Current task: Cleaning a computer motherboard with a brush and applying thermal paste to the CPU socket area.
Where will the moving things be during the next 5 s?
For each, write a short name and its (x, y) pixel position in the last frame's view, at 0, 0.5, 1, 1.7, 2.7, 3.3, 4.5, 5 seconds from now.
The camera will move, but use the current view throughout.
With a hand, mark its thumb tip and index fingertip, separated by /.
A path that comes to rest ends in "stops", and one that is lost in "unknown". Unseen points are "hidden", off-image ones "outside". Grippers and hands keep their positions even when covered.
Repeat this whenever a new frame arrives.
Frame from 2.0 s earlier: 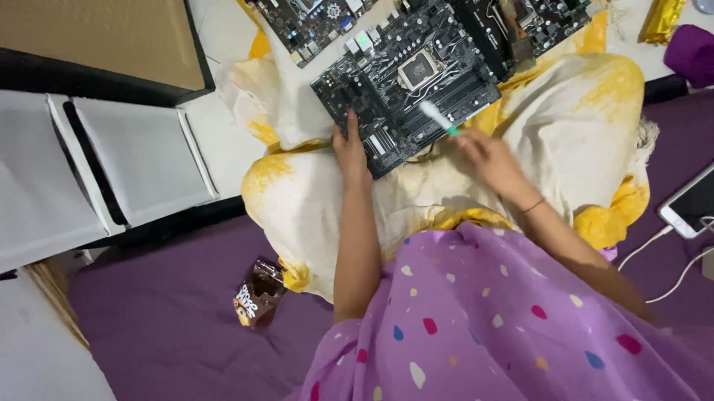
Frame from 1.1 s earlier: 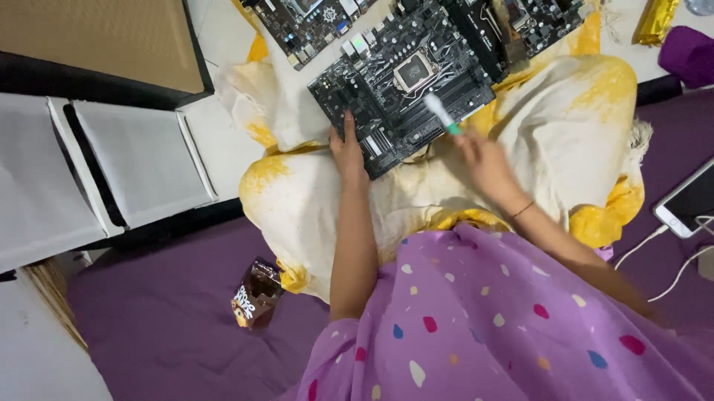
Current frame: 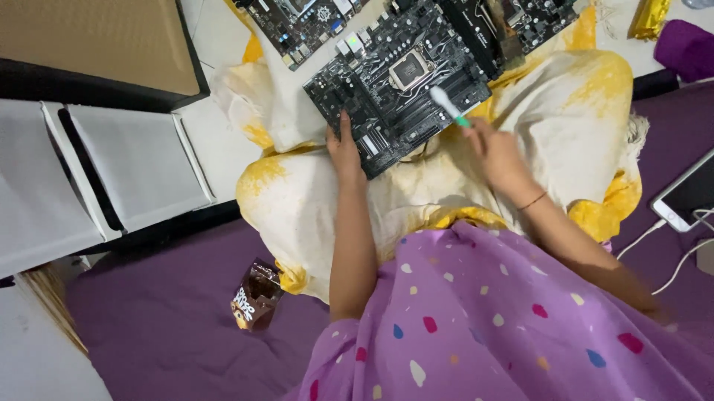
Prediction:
green and white toothbrush: (456, 115) (484, 99) (434, 134) (467, 103) (429, 135) (430, 142) (424, 146) (445, 124)
right hand: (463, 132)/(462, 128) (489, 118)/(485, 115) (450, 146)/(444, 145) (471, 122)/(473, 121) (439, 150)/(439, 148) (442, 154)/(442, 151) (437, 158)/(434, 158) (451, 142)/(453, 141)

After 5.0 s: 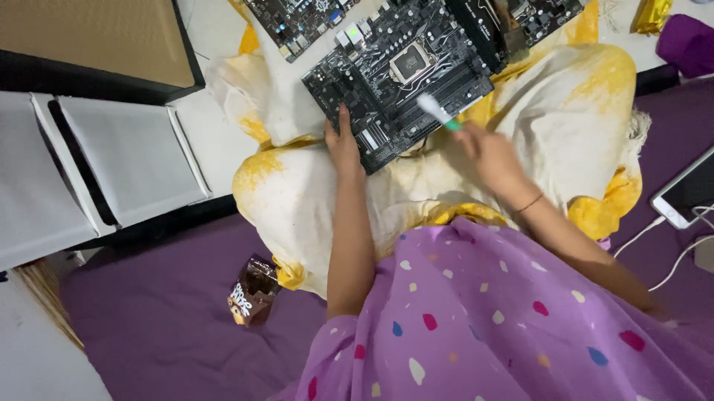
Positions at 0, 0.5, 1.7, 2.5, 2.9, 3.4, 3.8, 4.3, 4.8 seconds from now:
green and white toothbrush: (446, 119) (455, 105) (422, 133) (467, 103) (432, 130) (469, 109) (499, 85) (461, 114) (491, 98)
right hand: (452, 137)/(455, 137) (462, 125)/(465, 120) (438, 144)/(441, 145) (479, 118)/(483, 118) (448, 142)/(449, 140) (478, 123)/(480, 124) (507, 104)/(506, 104) (470, 130)/(471, 130) (497, 116)/(499, 118)

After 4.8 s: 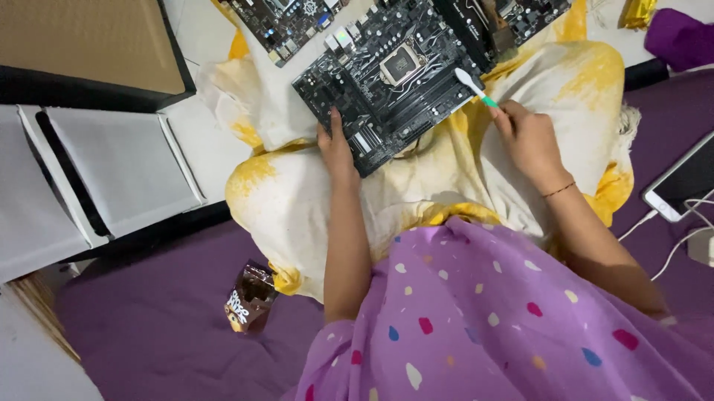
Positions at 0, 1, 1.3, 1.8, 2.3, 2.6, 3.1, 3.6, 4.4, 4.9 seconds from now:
green and white toothbrush: (482, 96) (447, 101) (452, 103) (485, 99) (465, 117) (438, 131) (446, 113) (439, 118) (462, 101) (467, 86)
right hand: (488, 113)/(491, 116) (460, 114)/(465, 118) (459, 118)/(466, 118) (496, 104)/(508, 98) (475, 124)/(494, 113) (450, 130)/(470, 129) (457, 114)/(478, 118) (445, 119)/(467, 125) (466, 106)/(482, 116) (475, 101)/(485, 105)

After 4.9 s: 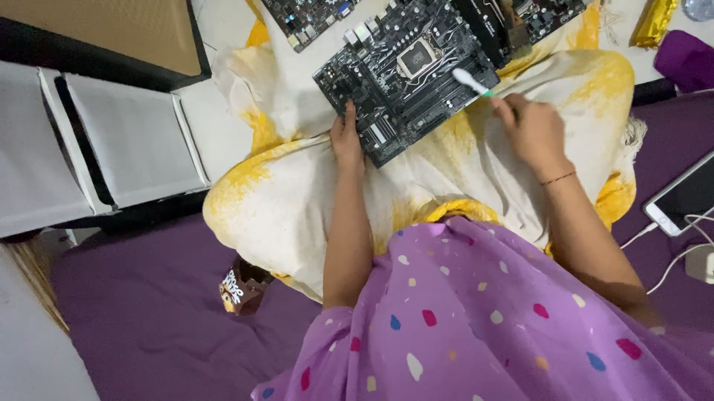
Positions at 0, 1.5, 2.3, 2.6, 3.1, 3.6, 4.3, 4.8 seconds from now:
green and white toothbrush: (483, 90) (408, 145) (455, 111) (470, 101) (452, 112) (467, 104) (487, 94) (493, 97)
left hand: (354, 96)/(342, 110) (357, 106)/(356, 105) stops
right hand: (490, 105)/(499, 111) (427, 166)/(410, 146) (461, 138)/(450, 109) (473, 129)/(466, 103) (464, 138)/(452, 111) (475, 127)/(470, 102) (500, 120)/(491, 98) (506, 123)/(496, 100)

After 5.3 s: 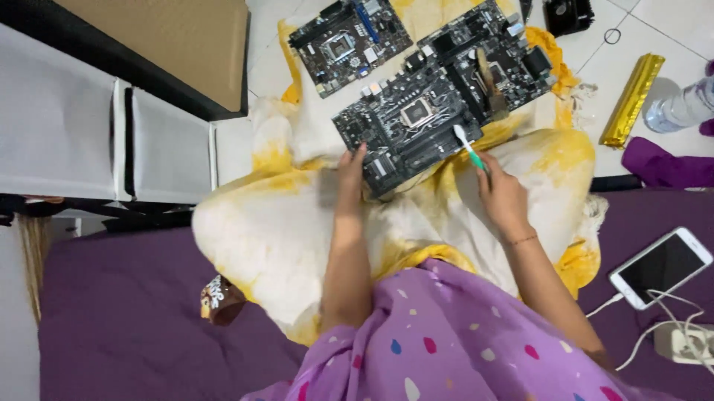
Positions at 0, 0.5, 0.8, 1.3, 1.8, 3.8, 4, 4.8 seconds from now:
green and white toothbrush: (470, 150) (514, 141) (537, 153) (552, 147) hidden hidden hidden outside
white and yellow tie-dye cloth: (418, 212) (418, 212) (418, 212) (418, 212) (418, 212) (418, 212) (418, 212) (439, 194)
left hand: (367, 142)/(360, 146) (366, 140)/(356, 143) (363, 138)/(364, 142) (364, 136)/(367, 142) (320, 162)/(307, 162) unknown
right hand: (479, 174)/(476, 156) (515, 173)/(518, 149) (535, 183)/(539, 161) (549, 177)/(555, 158) (626, 198)/(630, 194) (669, 356)/(676, 363) (677, 164)/(669, 163) (569, 20)/(578, 35)

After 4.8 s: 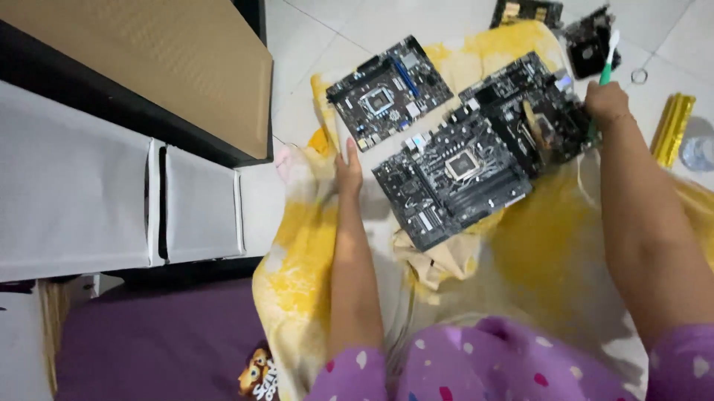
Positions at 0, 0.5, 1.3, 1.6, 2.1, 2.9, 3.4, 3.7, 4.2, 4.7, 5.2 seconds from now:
green and white toothbrush: (608, 65) (597, 86) (595, 80) (585, 84) (525, 194) (525, 191) (527, 193) (530, 194) (545, 194) stops
black motherboard with white trace pattern: (452, 178) (448, 187) (450, 194) (463, 195) (450, 194) (455, 200) stops
white and yellow tie-dye cloth: (482, 247) (490, 249) (490, 264) (514, 267) stops
left hand: (349, 143)/(340, 153) (351, 153)/(341, 156) (360, 166)/(337, 166) (405, 177)/(375, 170) (468, 243)/(473, 240) (467, 246)/(474, 244) (467, 246)/(477, 242) stops
right hand: (593, 83)/(602, 94) (589, 95)/(584, 110) (591, 99)/(597, 104) (575, 92)/(587, 84) (556, 199)/(548, 190) (551, 193)/(544, 185) (558, 196)/(547, 185) (560, 194)/(554, 184) (573, 197)/(568, 188) (570, 199)/(568, 191) (569, 199)/(567, 194)

